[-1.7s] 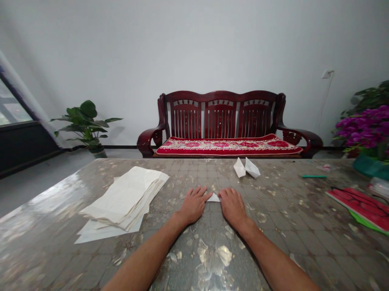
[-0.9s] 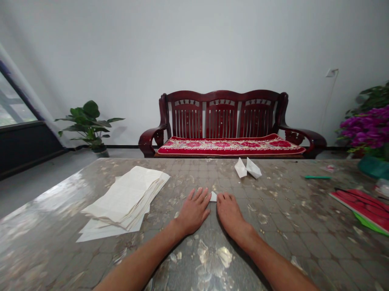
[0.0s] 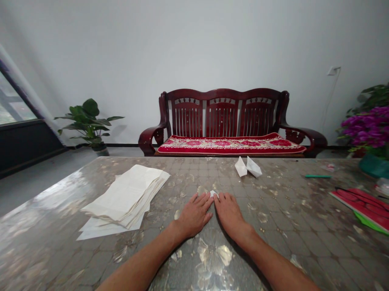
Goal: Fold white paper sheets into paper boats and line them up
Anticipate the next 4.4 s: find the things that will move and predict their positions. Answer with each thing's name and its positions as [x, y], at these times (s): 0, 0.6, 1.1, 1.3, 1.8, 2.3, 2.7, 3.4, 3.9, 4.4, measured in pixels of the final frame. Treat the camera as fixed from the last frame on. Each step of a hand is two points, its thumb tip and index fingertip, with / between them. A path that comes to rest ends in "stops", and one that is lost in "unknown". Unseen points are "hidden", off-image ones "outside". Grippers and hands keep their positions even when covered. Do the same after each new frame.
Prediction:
white folded paper boat: [213, 195] [213, 196] [213, 196] [212, 196] [211, 197] [213, 201] [212, 203] [212, 201] [212, 201] [211, 198]
left hand: [212, 214]/[215, 199] [207, 213]/[208, 198] [205, 211]/[206, 197] [204, 211]/[206, 197] [201, 207]/[207, 196] [206, 204]/[209, 199] [206, 203]/[209, 199] [210, 202]/[210, 202] [208, 201]/[208, 202] [200, 193]/[201, 195]
right hand: [220, 204]/[214, 197] [225, 207]/[219, 201] [221, 198]/[219, 198] [217, 198]/[218, 195] [226, 204]/[218, 197] [220, 200]/[216, 196] [219, 202]/[214, 198] [216, 201]/[213, 200] [215, 200]/[212, 201] [218, 194]/[216, 195]

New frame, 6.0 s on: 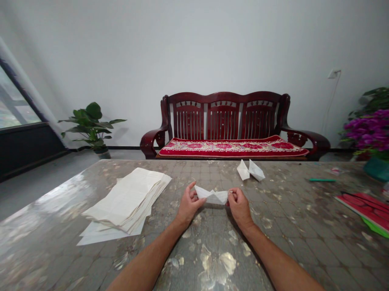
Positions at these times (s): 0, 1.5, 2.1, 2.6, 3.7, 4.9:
left hand: [205, 198]/[197, 184] [210, 205]/[211, 204] [206, 205]/[205, 208] [202, 206]/[202, 210] [202, 206]/[201, 209] [197, 203]/[200, 195]
right hand: [228, 191]/[228, 193] [216, 202]/[219, 208] [219, 205]/[219, 209] [225, 203]/[224, 206] [221, 200]/[223, 203] [225, 202]/[222, 200]

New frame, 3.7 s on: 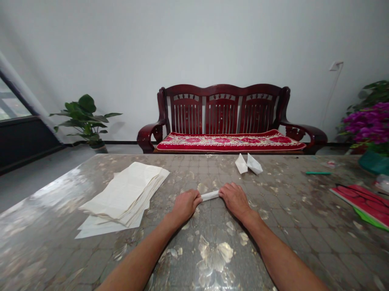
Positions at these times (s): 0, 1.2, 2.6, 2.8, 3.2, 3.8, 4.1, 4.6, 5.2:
left hand: [201, 198]/[199, 202] [195, 196]/[198, 188] [196, 200]/[199, 199] [195, 199]/[199, 195] [194, 197]/[198, 191] [191, 196]/[196, 193] [191, 196]/[195, 195] [191, 192]/[191, 187] [188, 190]/[188, 186]
right hand: [219, 193]/[221, 195] [223, 194]/[220, 193] [222, 198]/[219, 199] [222, 197]/[218, 196] [227, 196]/[220, 192] stops

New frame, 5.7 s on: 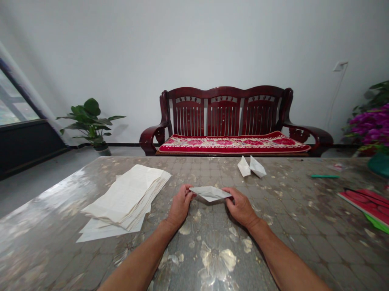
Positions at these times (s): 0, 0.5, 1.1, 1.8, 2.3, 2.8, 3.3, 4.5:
left hand: [192, 192]/[192, 189] [193, 193]/[197, 188] [193, 192]/[196, 194] [192, 191]/[196, 194] [200, 196]/[201, 196] [199, 198]/[204, 199] [200, 191]/[202, 191] [200, 204]/[202, 206]
right hand: [229, 199]/[221, 191] [229, 199]/[220, 190] [229, 198]/[220, 191] [229, 203]/[220, 199] [228, 203]/[219, 202] [226, 204]/[218, 203] [226, 203]/[219, 203] [226, 203]/[217, 198]

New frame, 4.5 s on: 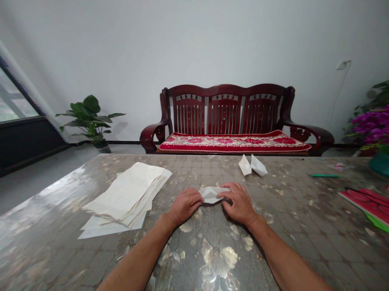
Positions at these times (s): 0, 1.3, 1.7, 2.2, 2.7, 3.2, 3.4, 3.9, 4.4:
white folded paper boat: [211, 195] [207, 195] [206, 191] [234, 158] [275, 150] [279, 164] [277, 166] [274, 167] [273, 166]
left hand: [202, 202]/[204, 204] [190, 193]/[192, 193] [188, 190]/[190, 187] [188, 190]/[189, 182] [189, 193]/[193, 189] [192, 194]/[194, 194] [191, 195]/[195, 195] stops
right hand: [227, 201]/[218, 197] [228, 199]/[224, 199] [230, 196]/[224, 198] [253, 172]/[249, 170] [287, 166]/[285, 163] [288, 175]/[285, 174] [286, 176]/[283, 175] [283, 176]/[279, 173] [284, 176]/[279, 173]

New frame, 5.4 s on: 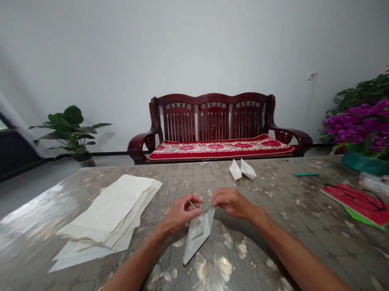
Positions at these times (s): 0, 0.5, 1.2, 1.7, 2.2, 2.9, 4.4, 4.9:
white folded paper boat: [199, 231] [191, 205] [191, 202] [195, 199] stops
left hand: [200, 210]/[201, 204] [179, 199]/[179, 194] [182, 199]/[180, 190] [196, 212]/[197, 215] [196, 212]/[197, 215] [197, 211]/[199, 215] [200, 212]/[202, 215] [201, 212]/[203, 215]
right hand: [216, 203]/[212, 210] [213, 205]/[207, 201] [201, 217]/[199, 218] [205, 213]/[201, 211] [205, 211]/[204, 215] stops

